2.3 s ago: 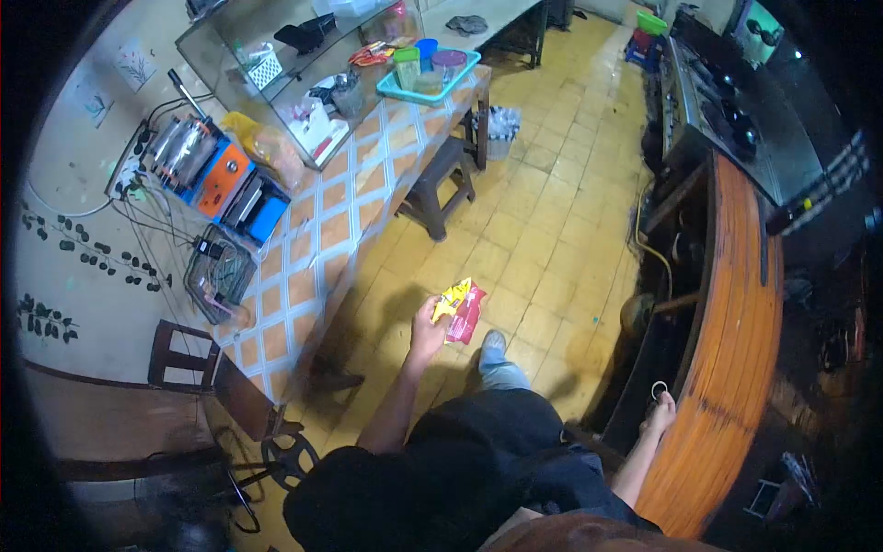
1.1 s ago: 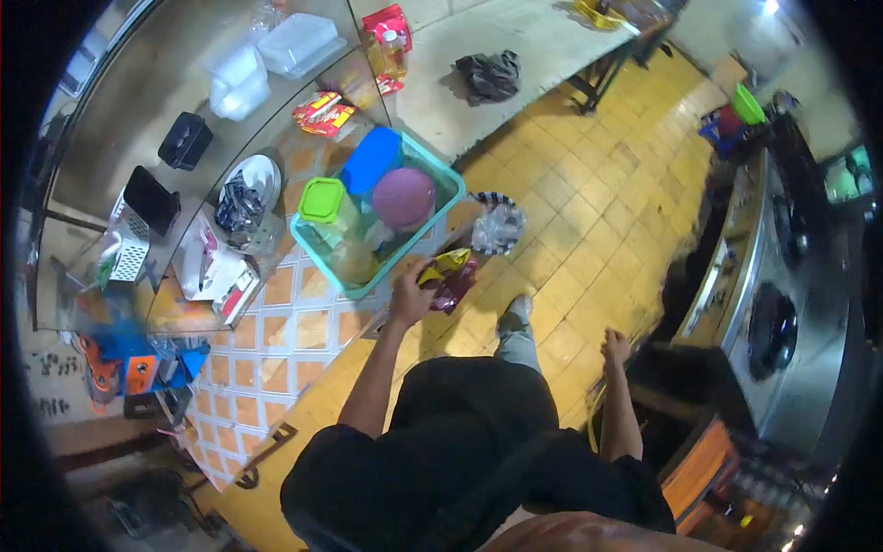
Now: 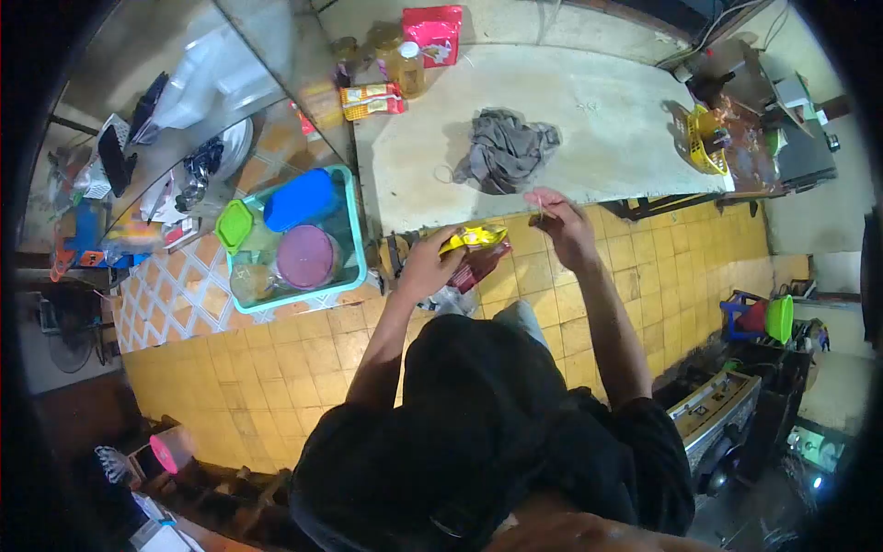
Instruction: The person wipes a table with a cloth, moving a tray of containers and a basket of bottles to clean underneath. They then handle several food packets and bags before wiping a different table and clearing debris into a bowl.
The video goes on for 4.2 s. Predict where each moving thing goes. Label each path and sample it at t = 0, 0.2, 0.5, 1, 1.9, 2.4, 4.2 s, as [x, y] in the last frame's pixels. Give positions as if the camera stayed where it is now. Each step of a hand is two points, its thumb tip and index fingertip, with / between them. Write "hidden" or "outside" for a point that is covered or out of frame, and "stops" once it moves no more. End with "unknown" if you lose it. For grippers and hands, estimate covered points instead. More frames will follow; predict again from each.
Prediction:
yellow and dark red seasoning packet: [476, 254] [526, 235] [583, 223] [596, 221] [408, 247] [388, 248] [357, 119]
thin rubber band: [539, 206] [560, 188] [572, 202] [589, 224] [410, 254] [392, 251] hidden
small red, white and yellow packet: [373, 101] [373, 101] [373, 101] [373, 101] [373, 101] [373, 101] [474, 121]
left hand: [460, 244]/[455, 225] [503, 235]/[506, 207] [567, 229]/[573, 204] [571, 228]/[568, 219] [405, 268]/[401, 271] [392, 271]/[376, 275] [358, 123]/[360, 129]
right hand: [541, 203]/[537, 187] [561, 194]/[554, 172] [585, 213]/[566, 168] [600, 221]/[580, 179] [450, 211]/[427, 205] [395, 222]/[392, 231] [505, 122]/[501, 121]

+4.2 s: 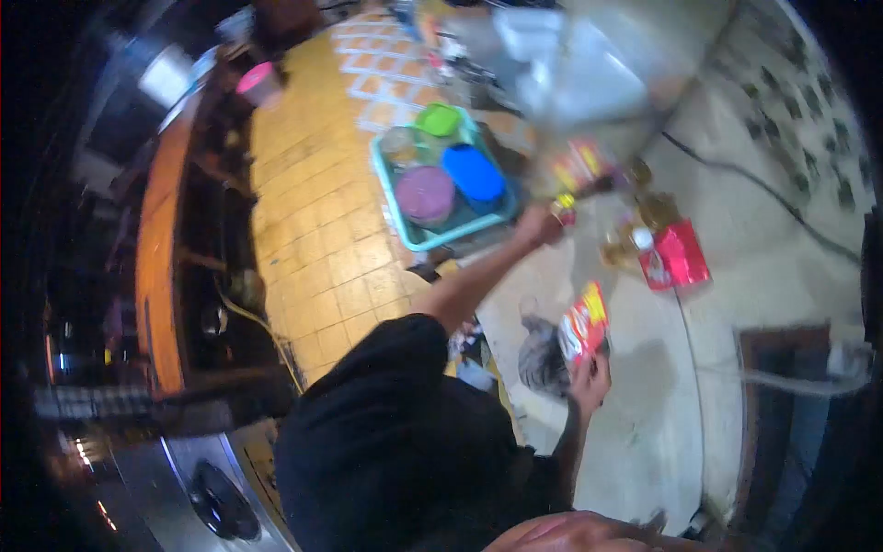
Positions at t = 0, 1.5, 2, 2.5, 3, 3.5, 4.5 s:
small red, white and yellow packet: [584, 324] [295, 344] [289, 327] [304, 325] [333, 318] [342, 299] [357, 312]
left hand: [563, 212]/[559, 216] [260, 365]/[262, 352] [274, 362]/[255, 349] [273, 347]/[272, 349] [320, 335]/[312, 322] [331, 316]/[330, 318] [349, 326]/[343, 305]
right hand: [585, 354]/[586, 351] [296, 352]/[301, 332] [302, 341]/[294, 322] [311, 327]/[309, 322] [331, 309]/[335, 309] [353, 304]/[358, 304] [523, 304]/[526, 295]

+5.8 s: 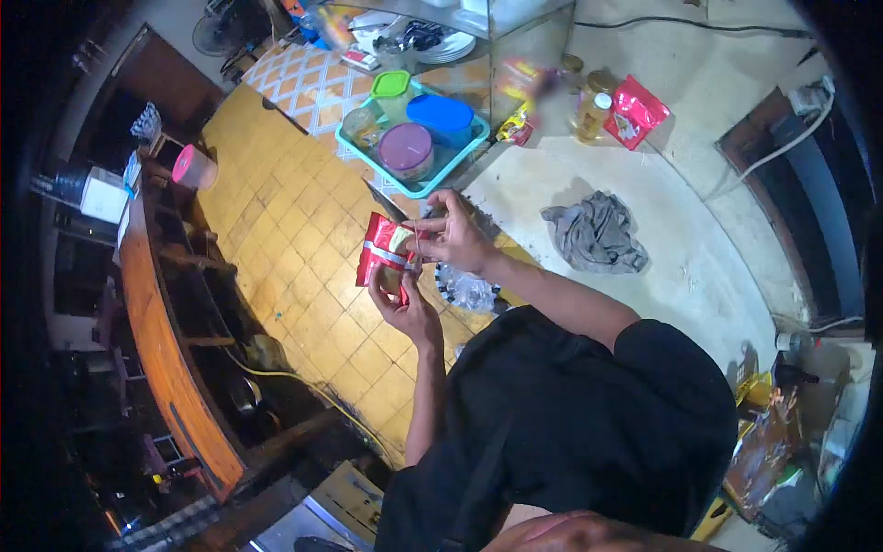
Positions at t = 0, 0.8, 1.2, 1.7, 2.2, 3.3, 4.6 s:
small red, white and yellow packet: [388, 257] [443, 247] [469, 266] [502, 283] [517, 226] [542, 109] hidden
thin rubber band: [417, 244] [470, 226] [499, 241] [504, 279] hidden hidden hidden
large red zip pouch: [635, 113] [635, 113] [635, 113] [635, 113] [635, 113] [636, 110] [600, 139]
left hand: [405, 270]/[378, 262] [451, 283]/[445, 264] [464, 300]/[469, 284] [492, 309]/[495, 294] [513, 249]/[508, 233] [551, 92]/[549, 95] [547, 217]/[548, 195]
right hand: [412, 244]/[428, 202] [476, 238]/[493, 184] [500, 248]/[511, 183] [505, 267]/[492, 228] [538, 234]/[519, 244] [642, 117]/[656, 112] [677, 127]/[665, 124]

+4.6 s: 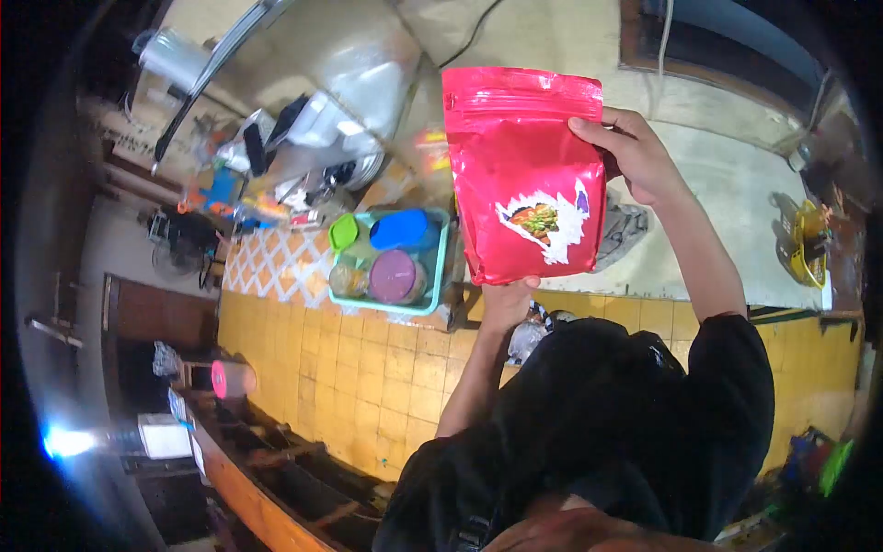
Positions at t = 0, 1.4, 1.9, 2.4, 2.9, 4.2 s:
large red zip pouch: [527, 177] [587, 194] [605, 210] [582, 209] [573, 188] [556, 86]
left hand: [536, 268]/[525, 249] [595, 291]/[555, 253] [608, 294]/[562, 246] [580, 308]/[557, 275] [571, 287]/[548, 263] [513, 282]/[506, 286]
right hand: [574, 119]/[564, 122] [632, 226]/[605, 178] [653, 237]/[617, 176] [624, 257]/[610, 174] [610, 216]/[603, 156] [567, 99]/[573, 78]

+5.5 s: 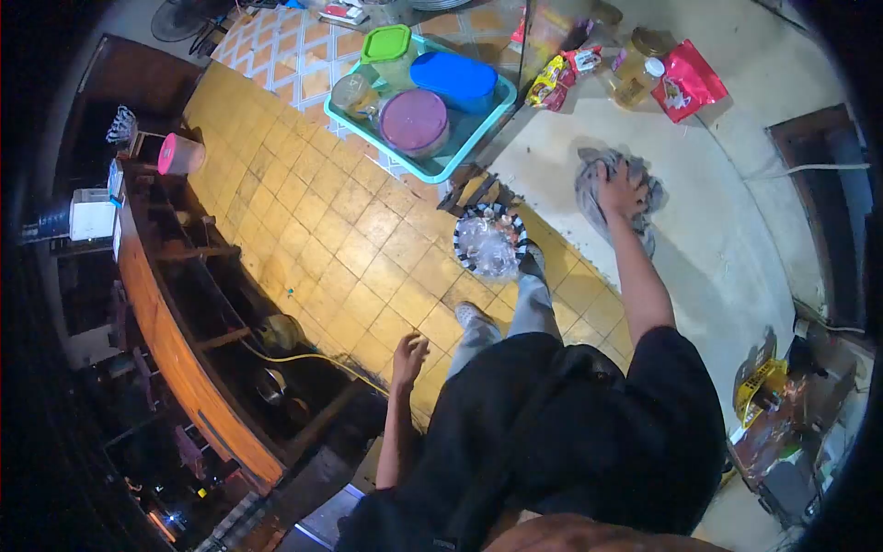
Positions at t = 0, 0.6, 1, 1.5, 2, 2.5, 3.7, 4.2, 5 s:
grey cloth: [617, 195] [584, 238] [734, 359] [744, 305] [644, 198] [521, 201] [687, 180] [669, 170] [657, 270]
left hand: [425, 336]/[419, 332] [417, 348]/[411, 337] [519, 293]/[518, 286] [586, 248]/[580, 246] [577, 261]/[566, 254] [464, 355]/[452, 349] [513, 341]/[504, 337] [486, 382]/[482, 379] [441, 357]/[438, 351]
right hand: [602, 166]/[624, 158] [611, 218]/[625, 203] [757, 367]/[762, 371] [741, 294]/[756, 295] [631, 207]/[640, 175] [510, 218]/[508, 189] [659, 174]/[662, 158] [652, 158]/[667, 140] [672, 277]/[686, 261]

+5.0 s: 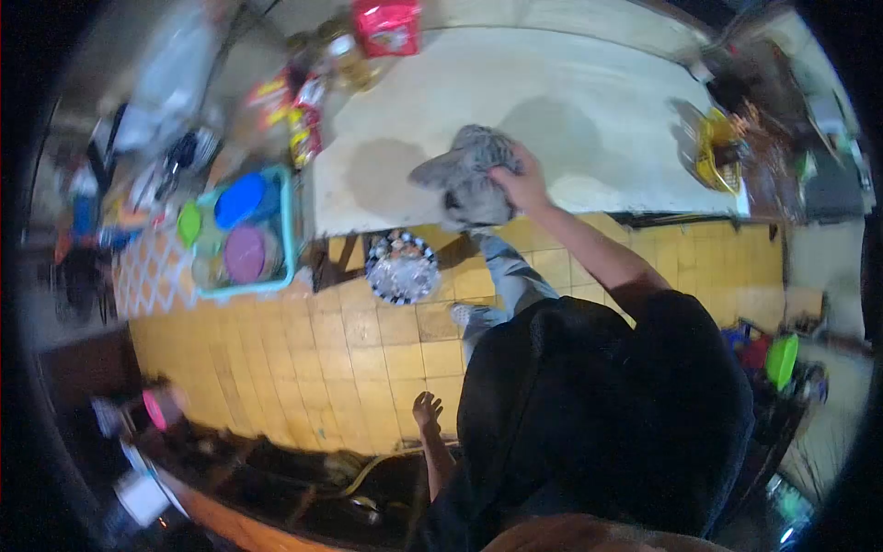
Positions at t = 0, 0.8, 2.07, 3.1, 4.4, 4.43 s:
grey cloth: [472, 177] [749, 225] [665, 115] [702, 100] [735, 199] [735, 198]
yellow basket of sauce bottles: [719, 150] [719, 150] [654, 133] [659, 129] [689, 100] [691, 99]
left hand: [427, 389]/[424, 386] [707, 171]/[698, 178] [658, 202]/[645, 188] [657, 195]/[647, 193] [680, 130]/[671, 119] [683, 127]/[674, 117]
right hand: [492, 167]/[494, 142] [763, 231]/[765, 230] [660, 119]/[659, 104] [705, 99]/[705, 82] [732, 198]/[738, 195] [733, 198]/[739, 195]

